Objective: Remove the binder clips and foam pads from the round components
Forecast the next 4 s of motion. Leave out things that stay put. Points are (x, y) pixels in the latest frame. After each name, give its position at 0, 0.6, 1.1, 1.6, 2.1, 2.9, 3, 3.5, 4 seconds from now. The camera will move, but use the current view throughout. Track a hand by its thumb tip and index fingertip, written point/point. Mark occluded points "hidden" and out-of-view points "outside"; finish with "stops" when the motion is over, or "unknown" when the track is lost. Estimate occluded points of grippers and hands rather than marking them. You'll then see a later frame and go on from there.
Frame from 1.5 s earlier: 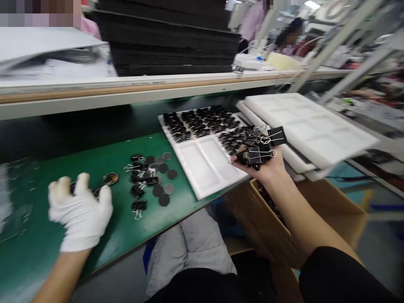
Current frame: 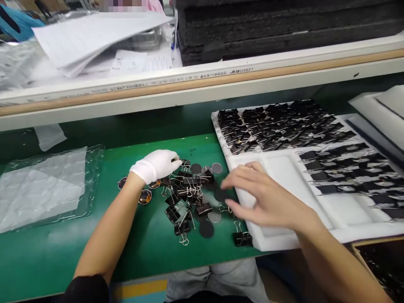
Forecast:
round black and orange component: (155, 184) (155, 184) (173, 179) (199, 171) (217, 174) (248, 166) (238, 180) (239, 184) (243, 152)
round black foam pad: hidden hidden (211, 173) (214, 173) (219, 171) (244, 163) (235, 177) (234, 180) (242, 149)
black binder clip: hidden hidden hidden hidden hidden (214, 156) (218, 157) (222, 166) (219, 158)
left hand: (181, 161)/(177, 165) (159, 179)/(148, 173) (154, 179)/(155, 170) (200, 166)/(201, 157) (210, 169)/(198, 145) (202, 151)/(195, 165) (205, 154)/(197, 164) (223, 176)/(194, 186) (213, 167)/(194, 182)
right hand: (227, 202)/(225, 195) (236, 239)/(241, 244) (224, 170)/(219, 172) (218, 176)/(209, 165) (217, 173)/(214, 164) (246, 167)/(236, 157) (238, 180)/(230, 168) (235, 189)/(228, 178) (243, 151)/(238, 148)

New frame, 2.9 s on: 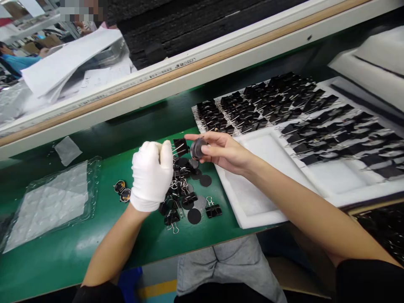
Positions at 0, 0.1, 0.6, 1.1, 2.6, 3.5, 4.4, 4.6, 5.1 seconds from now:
round black and orange component: (197, 150) (189, 163) (191, 167) (198, 138) (209, 138) (193, 172) (214, 167) (216, 165) (218, 169)
round black foam pad: (200, 148) (193, 162) (193, 165) (201, 136) (210, 135) (196, 169) (216, 164) (217, 163) (220, 167)
black binder clip: (181, 147) (182, 148) (185, 155) (181, 148) (214, 147) (196, 179) (222, 161) (224, 158) (226, 162)
black binder clip: hidden hidden hidden hidden hidden (184, 163) (202, 170) (203, 169) (210, 172)
left hand: (166, 145)/(165, 159) (165, 146)/(165, 158) (188, 163)/(162, 177) (177, 156)/(163, 173) (219, 196)/(203, 199) (188, 170)/(166, 180) (201, 175)/(180, 186) (200, 175)/(184, 189) (206, 180)/(189, 194)
right hand: (199, 151)/(195, 144) (193, 164)/(190, 155) (193, 173)/(189, 164) (200, 137)/(200, 135) (210, 127)/(204, 133) (191, 172)/(191, 175) (211, 175)/(209, 166) (212, 173)/(210, 165) (214, 178)/(214, 170)

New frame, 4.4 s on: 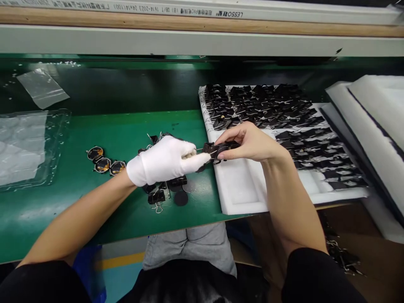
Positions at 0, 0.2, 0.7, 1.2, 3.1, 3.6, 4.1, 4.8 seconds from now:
round black and orange component: (222, 151) (225, 149) (230, 152) (213, 137) (309, 167) (307, 167) (315, 173) hidden
round black foam pad: (223, 149) (226, 147) (230, 152) (212, 136) (309, 166) (308, 166) hidden hidden
black binder clip: (231, 146) (234, 144) (239, 148) (226, 137) (321, 167) (321, 167) hidden hidden
black binder clip: (210, 151) (211, 150) (218, 154) (201, 137) (296, 169) (296, 169) (305, 176) hidden
left hand: (207, 156)/(180, 164) (206, 156)/(183, 168) (213, 162)/(189, 174) (201, 130)/(193, 148) (176, 181)/(184, 157) unknown
right hand: (216, 159)/(213, 150) (219, 156)/(215, 149) (224, 161)/(221, 154) (207, 157)/(219, 105) (307, 173)/(304, 169) (307, 175)/(305, 169) (309, 178)/(299, 167) (200, 170)/(205, 169)

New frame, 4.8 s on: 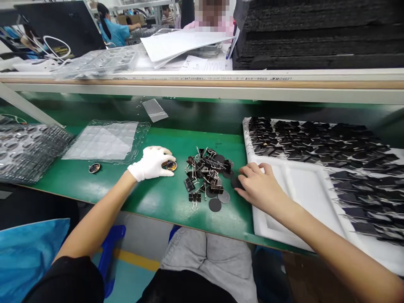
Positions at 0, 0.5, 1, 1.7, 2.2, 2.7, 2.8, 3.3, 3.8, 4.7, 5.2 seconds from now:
round black and orange component: (169, 166) (215, 165) (232, 163) (251, 151) (237, 164) (243, 166) (244, 166) (251, 150) (248, 152) (250, 158) (238, 170)
round black foam pad: (236, 181) (224, 163) (235, 162) (254, 150) (239, 163) (245, 163) (245, 163) (252, 149) (249, 150) (252, 156) (240, 167)
black binder clip: hidden hidden hidden hidden (231, 153) (234, 161) (235, 161) (240, 155) (241, 155) (247, 164) (236, 174)
left hand: (173, 174)/(174, 161) (219, 170)/(213, 156) (240, 166)/(233, 154) (227, 187)/(212, 180) (226, 144)/(212, 157) (234, 170)/(211, 168) (235, 170)/(212, 169) (235, 158)/(217, 168) (234, 156)/(223, 170) unknown
right hand: (238, 184)/(243, 185) (224, 171)/(222, 158) (243, 157)/(243, 156) (255, 146)/(253, 150) (242, 162)/(235, 160) (245, 168)/(238, 167) (245, 168)/(238, 167) (256, 145)/(248, 150) (254, 147)/(246, 151) (253, 151)/(244, 155) (235, 169)/(230, 166)

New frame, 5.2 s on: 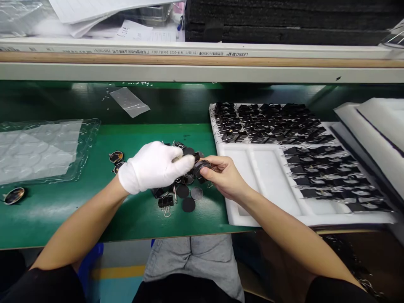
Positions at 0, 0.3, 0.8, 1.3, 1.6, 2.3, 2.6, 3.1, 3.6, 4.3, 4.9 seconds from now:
round black and orange component: (203, 168) (209, 164) (218, 152) (224, 179) (221, 173) (231, 194) (259, 215) (364, 217) (333, 199) hidden hidden
round black foam pad: (204, 167) (209, 162) (219, 151) (224, 177) (221, 172) (231, 191) (260, 213) (365, 216) (334, 198) hidden hidden
black binder clip: (201, 174) (206, 172) (217, 159) (234, 175) (231, 171) (246, 196) (277, 219) (384, 219) (347, 198) hidden hidden
black binder clip: (188, 156) (193, 155) (195, 155) (215, 184) (210, 177) (217, 191) (243, 211) (344, 216) (318, 200) hidden hidden
left hand: (190, 156)/(170, 168) (195, 162)/(170, 167) (192, 161)/(167, 167) (206, 188)/(184, 193) (200, 176)/(186, 189) (221, 198)/(202, 201) (251, 223)/(232, 212) (251, 238)/(245, 222) (281, 246)/(277, 235) (156, 196)/(154, 172) (128, 173)/(118, 165)
right hand: (198, 170)/(195, 166) (202, 166)/(201, 162) (214, 147)/(210, 154) (222, 192)/(223, 189) (216, 182)/(218, 181) (231, 206)/(227, 197) (263, 230)/(256, 218) (362, 223)/(352, 215) (338, 204)/(330, 199) (313, 211)/(301, 198) (203, 169)/(207, 166)

